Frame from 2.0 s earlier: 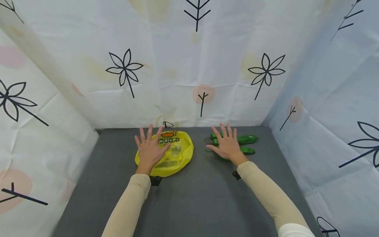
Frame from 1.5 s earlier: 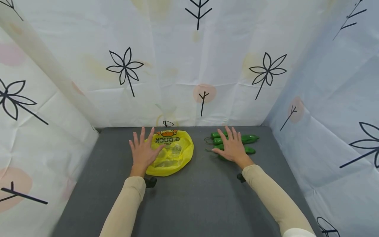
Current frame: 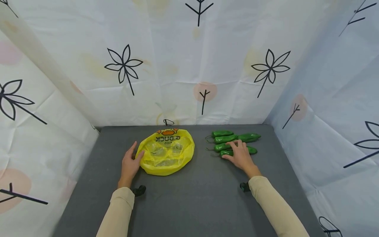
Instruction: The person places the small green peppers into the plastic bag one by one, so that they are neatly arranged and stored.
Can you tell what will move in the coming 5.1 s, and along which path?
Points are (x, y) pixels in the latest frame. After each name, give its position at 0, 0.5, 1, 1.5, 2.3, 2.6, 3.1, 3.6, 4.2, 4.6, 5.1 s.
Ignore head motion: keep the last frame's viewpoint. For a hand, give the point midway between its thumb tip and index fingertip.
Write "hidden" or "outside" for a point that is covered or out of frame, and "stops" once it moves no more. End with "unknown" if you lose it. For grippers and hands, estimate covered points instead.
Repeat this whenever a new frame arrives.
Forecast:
small green pepper: (228, 153) (228, 153) (229, 155) (228, 156) (226, 145) (223, 140) (214, 134) (205, 130) (194, 127) (185, 128) (175, 131)
right hand: (224, 151) (225, 153) (226, 155) (226, 156) (222, 145) (220, 139) (213, 133) (204, 130) (194, 125) (185, 127) (175, 129)

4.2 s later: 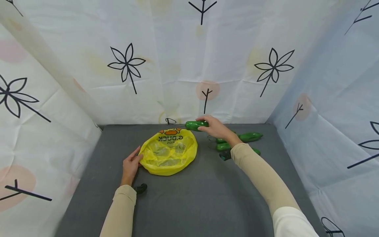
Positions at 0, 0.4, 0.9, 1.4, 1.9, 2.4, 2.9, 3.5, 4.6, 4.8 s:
small green pepper: (197, 126) (187, 127) (177, 130) (170, 134) (167, 139) (167, 141) (168, 141) stops
right hand: (196, 125) (187, 126) (177, 128) (169, 133) (167, 137) (167, 140) (168, 140) (168, 138) (172, 130) (173, 130)

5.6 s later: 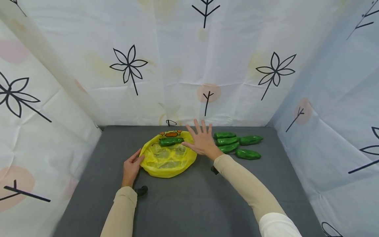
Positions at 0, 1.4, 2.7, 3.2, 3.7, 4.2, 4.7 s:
small green pepper: (229, 148) (229, 148) (229, 148) (224, 149) (224, 149) (223, 145) (220, 141)

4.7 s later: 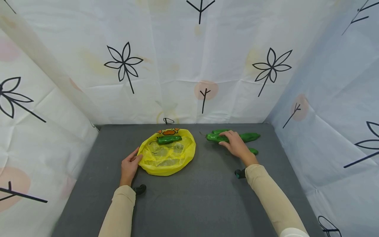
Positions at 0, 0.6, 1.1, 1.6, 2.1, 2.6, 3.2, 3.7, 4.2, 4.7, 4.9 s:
small green pepper: (217, 138) (209, 136) (201, 134) (195, 135) (187, 135) (181, 136) (172, 139) (168, 141) (165, 143) stops
right hand: (219, 140) (210, 138) (202, 136) (195, 136) (189, 135) (182, 136) (174, 139) (169, 141) (166, 143) stops

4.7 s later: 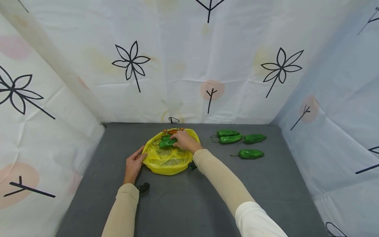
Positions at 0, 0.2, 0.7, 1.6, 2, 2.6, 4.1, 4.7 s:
right hand: (170, 143) (170, 143) (172, 143) (171, 134) (175, 132) (179, 133) (205, 135) (214, 138)

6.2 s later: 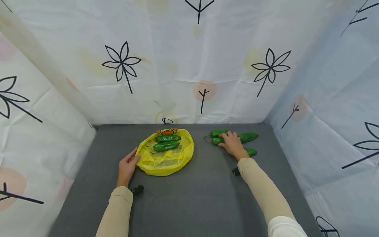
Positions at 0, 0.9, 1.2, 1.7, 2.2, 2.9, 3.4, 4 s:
small green pepper: (223, 140) (218, 146) (217, 147) (214, 142) (210, 139) (201, 137) (194, 139) (184, 138)
right hand: (219, 141) (214, 145) (212, 146) (210, 142) (206, 139) (199, 138) (194, 137) (186, 137)

